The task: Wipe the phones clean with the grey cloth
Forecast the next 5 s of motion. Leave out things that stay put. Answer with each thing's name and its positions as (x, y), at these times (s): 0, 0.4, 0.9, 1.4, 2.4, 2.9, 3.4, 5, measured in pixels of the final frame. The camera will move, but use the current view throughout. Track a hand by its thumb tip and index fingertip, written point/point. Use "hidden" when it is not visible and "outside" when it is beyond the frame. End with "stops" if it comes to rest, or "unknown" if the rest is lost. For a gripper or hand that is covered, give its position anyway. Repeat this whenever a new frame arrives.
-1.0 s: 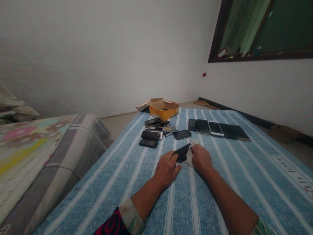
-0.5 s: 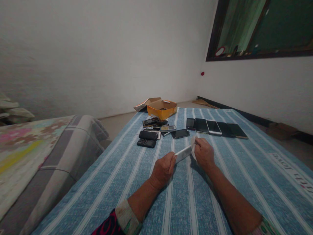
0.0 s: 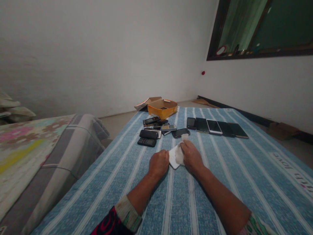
light grey cloth: (181, 151) (174, 158) (181, 151) (176, 154) (176, 154) (178, 151) (184, 148) (186, 149)
left hand: (167, 151)/(168, 158) (166, 154)/(166, 158) (169, 161)/(168, 160) (176, 170)/(172, 155) (176, 170)/(171, 150) (176, 170)/(170, 150) (176, 170)/(170, 150) (178, 172)/(172, 153)
right hand: (184, 150)/(179, 146) (176, 158)/(172, 156) (181, 154)/(178, 151) (178, 158)/(175, 156) (177, 160)/(174, 158) (180, 158)/(176, 155) (183, 153)/(181, 149) (186, 151)/(185, 150)

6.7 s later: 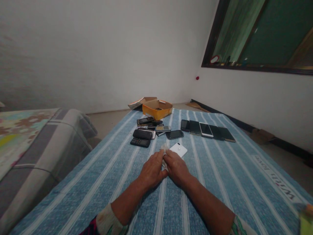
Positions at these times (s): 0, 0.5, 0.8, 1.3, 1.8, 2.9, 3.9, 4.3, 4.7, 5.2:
light grey cloth: (165, 157) (164, 156) (171, 146) (170, 148) (165, 154) (165, 152) (175, 145) (174, 143) stops
left hand: (166, 169)/(165, 151) (166, 167)/(165, 151) (168, 168)/(165, 153) (168, 168)/(165, 152) (166, 168)/(165, 150) (165, 168)/(164, 151) (164, 169)/(162, 152) (164, 168)/(164, 154) (165, 168)/(165, 157) (165, 168)/(166, 158)
right hand: (165, 160)/(162, 157) (163, 158)/(161, 158) (173, 151)/(170, 152) (170, 154)/(167, 155) (167, 155)/(163, 157) (163, 156)/(162, 157) (174, 152)/(171, 149) stops

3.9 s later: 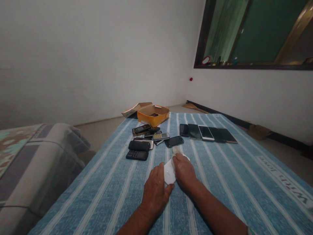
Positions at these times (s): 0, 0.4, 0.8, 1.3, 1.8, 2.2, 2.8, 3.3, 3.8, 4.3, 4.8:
left hand: (167, 184)/(163, 164) (167, 183)/(166, 166) (167, 183)/(167, 169) (168, 183)/(168, 171) (168, 183)/(168, 173) (168, 183)/(169, 174) stops

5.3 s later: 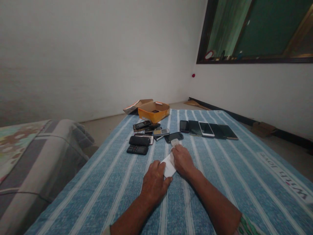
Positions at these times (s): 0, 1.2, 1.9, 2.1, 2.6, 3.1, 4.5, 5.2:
light grey cloth: (175, 148) (178, 147) (168, 156) (167, 156) (165, 157) (169, 155) (181, 158) (163, 162)
left hand: (167, 177)/(167, 169) (167, 178)/(167, 170) (166, 177)/(167, 164) (166, 177)/(167, 163) (166, 176)/(165, 162) (166, 178)/(164, 161) (166, 177)/(165, 162) (165, 176)/(165, 159)
right hand: (175, 155)/(172, 153) (176, 155)/(174, 153) (170, 164)/(167, 162) (169, 164)/(166, 163) (166, 166)/(163, 165) (170, 166)/(166, 164) (182, 172)/(175, 163) (165, 174)/(156, 169)

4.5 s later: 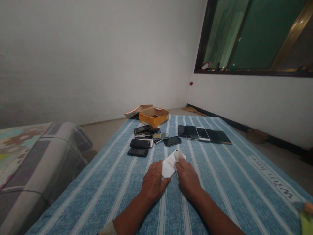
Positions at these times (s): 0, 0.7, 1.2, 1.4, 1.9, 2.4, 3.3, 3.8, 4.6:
light grey cloth: (179, 160) (162, 163) (160, 161) (161, 160) (181, 151) (186, 157) (182, 163) (181, 158) (183, 157)
left hand: (165, 178)/(164, 164) (164, 177)/(164, 161) (165, 177)/(162, 158) (165, 176)/(161, 157) (165, 178)/(161, 158) (165, 178)/(160, 159) (166, 178)/(164, 162) (167, 178)/(166, 171) (169, 177)/(172, 165)
right hand: (180, 173)/(173, 165) (164, 175)/(156, 170) (162, 171)/(157, 170) (162, 168)/(158, 169) (182, 157)/(178, 156) (183, 161)/(181, 157) (185, 173)/(178, 167) (179, 172)/(175, 166) (182, 169)/(177, 162)

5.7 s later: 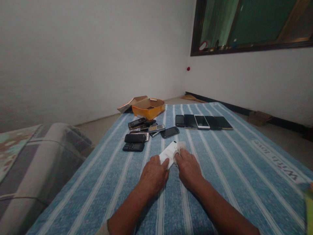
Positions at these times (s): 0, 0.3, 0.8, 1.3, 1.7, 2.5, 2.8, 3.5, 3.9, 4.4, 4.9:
light grey cloth: (180, 150) (180, 150) (179, 151) (182, 151) (180, 155) (173, 176) stops
right hand: (181, 163)/(176, 155) (181, 163)/(176, 155) (182, 162)/(176, 156) (185, 155)/(184, 149) (172, 160)/(169, 161) (172, 157)/(173, 160) (176, 155)/(176, 158) (173, 160)/(174, 160) stops

